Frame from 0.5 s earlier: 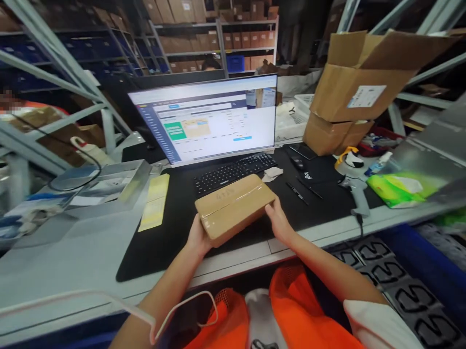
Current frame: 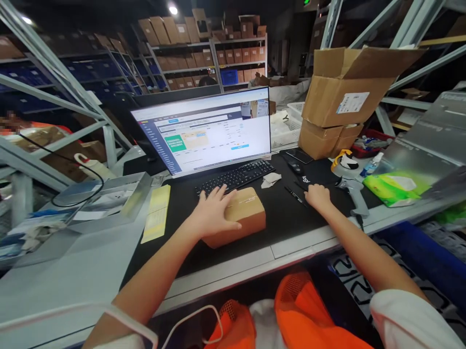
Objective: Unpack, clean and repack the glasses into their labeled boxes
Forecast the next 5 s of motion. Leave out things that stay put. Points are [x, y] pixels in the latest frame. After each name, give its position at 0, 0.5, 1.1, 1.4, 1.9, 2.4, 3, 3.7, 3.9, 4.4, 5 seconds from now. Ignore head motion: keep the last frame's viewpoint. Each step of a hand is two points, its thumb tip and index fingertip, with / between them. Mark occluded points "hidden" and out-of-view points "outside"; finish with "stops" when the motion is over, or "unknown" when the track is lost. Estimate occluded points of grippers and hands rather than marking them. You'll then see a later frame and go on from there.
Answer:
small brown cardboard shipping box: [237, 217] [220, 219] [217, 217] [217, 217] [217, 218] [170, 257] [198, 232] [196, 229] [196, 229] [195, 235] [194, 234]
black utility knife: [302, 188] [293, 197] [259, 221] [259, 215] [268, 177] [209, 224] [240, 239] [234, 227] [259, 181] [232, 224] [229, 247]
left hand: [235, 224]/[232, 195] [237, 239]/[238, 205] [247, 231]/[239, 202] [247, 232]/[240, 201] [244, 233]/[243, 209] [115, 280]/[119, 269] [160, 229]/[158, 220] [223, 240]/[217, 227] [223, 240]/[217, 228] [210, 257]/[209, 245] [209, 255]/[210, 243]
right hand: [303, 190]/[305, 188] [294, 202]/[291, 198] [270, 223]/[263, 217] [267, 218]/[260, 212] [268, 179]/[266, 178] [202, 208]/[208, 214] [254, 240]/[248, 237] [248, 220]/[241, 217] [261, 187]/[259, 185] [243, 224]/[238, 219] [245, 245]/[238, 239]

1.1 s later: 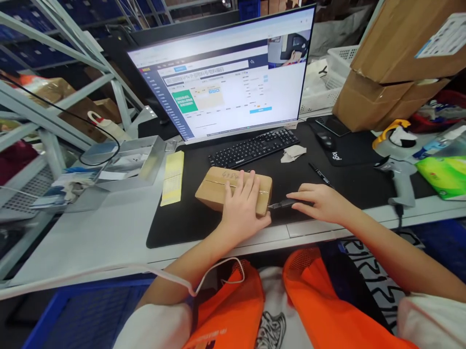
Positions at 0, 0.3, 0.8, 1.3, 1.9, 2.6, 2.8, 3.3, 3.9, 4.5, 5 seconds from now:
small brown cardboard shipping box: [233, 192] [233, 192] [234, 193] [186, 224] [214, 205] [212, 201] [211, 201] [210, 207] [210, 206] [209, 207] [201, 220]
black utility knife: [282, 204] [284, 197] [296, 152] [227, 202] [261, 220] [254, 207] [284, 156] [255, 202] [249, 226] [254, 211] [246, 187]
left hand: [265, 210]/[259, 178] [265, 211]/[260, 178] [262, 213]/[263, 187] [138, 238]/[142, 228] [175, 198]/[173, 188] [239, 216]/[233, 204] [239, 216]/[234, 204] [226, 232]/[225, 220] [225, 230]/[227, 219] [225, 229]/[227, 219] [192, 255]/[194, 240]
right hand: [293, 206]/[285, 198] [290, 200]/[281, 192] [294, 155]/[290, 153] [218, 181]/[224, 187] [273, 222]/[266, 217] [267, 199]/[259, 194] [284, 163]/[281, 160] [262, 203]/[256, 196] [262, 225]/[256, 217] [268, 207]/[260, 200] [255, 191]/[253, 191]

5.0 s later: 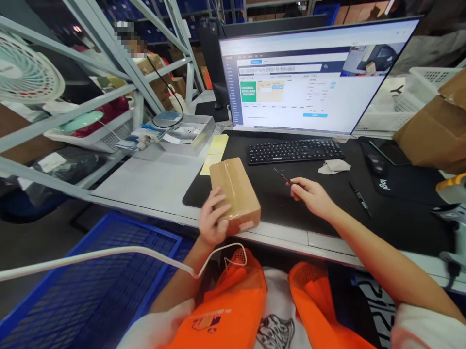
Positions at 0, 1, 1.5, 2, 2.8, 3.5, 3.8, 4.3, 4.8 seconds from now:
small brown cardboard shipping box: [235, 195] [302, 181] [302, 179] [300, 181] [298, 182] [297, 174] [310, 171] [328, 141] [283, 170]
black utility knife: [285, 179] [307, 184] [289, 184] [383, 189] [392, 210] stops
left hand: [224, 219]/[229, 207] [283, 192]/[275, 167] [279, 184]/[269, 165] [292, 173]/[297, 157] [285, 147]/[290, 146] [269, 200]/[266, 192] [283, 203]/[263, 158] [279, 188]/[282, 165] unknown
right hand: [291, 186]/[286, 187] [317, 189]/[306, 179] [300, 187]/[292, 179] [365, 182]/[366, 186] [332, 201]/[333, 193] [325, 168]/[327, 164] [369, 172]/[345, 181] [346, 164]/[353, 136] [281, 173]/[279, 130]

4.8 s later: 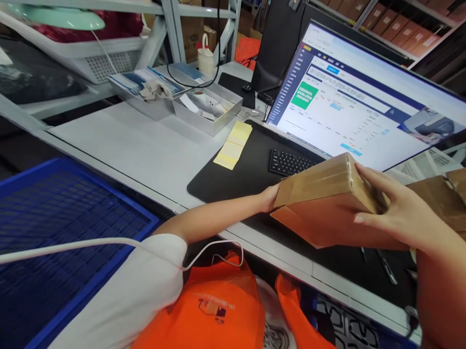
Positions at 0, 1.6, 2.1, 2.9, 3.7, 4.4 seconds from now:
small brown cardboard shipping box: [339, 206] hidden [282, 137] [159, 136] stops
silver box sleeve with glasses picture: hidden [292, 206] [292, 206] [302, 200] [296, 214] [322, 215]

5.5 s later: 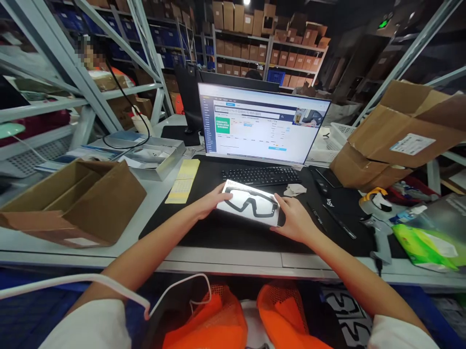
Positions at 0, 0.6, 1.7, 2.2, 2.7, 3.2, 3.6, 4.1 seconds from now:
silver box sleeve with glasses picture: [249, 203] [232, 203] [181, 192] [181, 192] [178, 183] stops
silver inner box tray: [281, 213] [275, 208] [274, 207] [277, 216] [263, 207] [273, 209] [263, 199] [254, 199]
black glasses pouch: hidden [275, 207] [275, 201] [277, 211] [267, 206] [250, 193] [255, 210] [261, 229]
left hand: [232, 195]/[231, 182] [213, 198]/[208, 180] [165, 185]/[150, 164] [189, 199]/[165, 181] [277, 229]/[281, 212] [254, 202]/[241, 174] unknown
right hand: [273, 228]/[274, 196] [273, 220]/[272, 194] [277, 213]/[280, 183] [289, 227]/[294, 197] [273, 222]/[291, 182] [281, 220]/[286, 188] [270, 212]/[273, 197] [274, 211]/[269, 197]

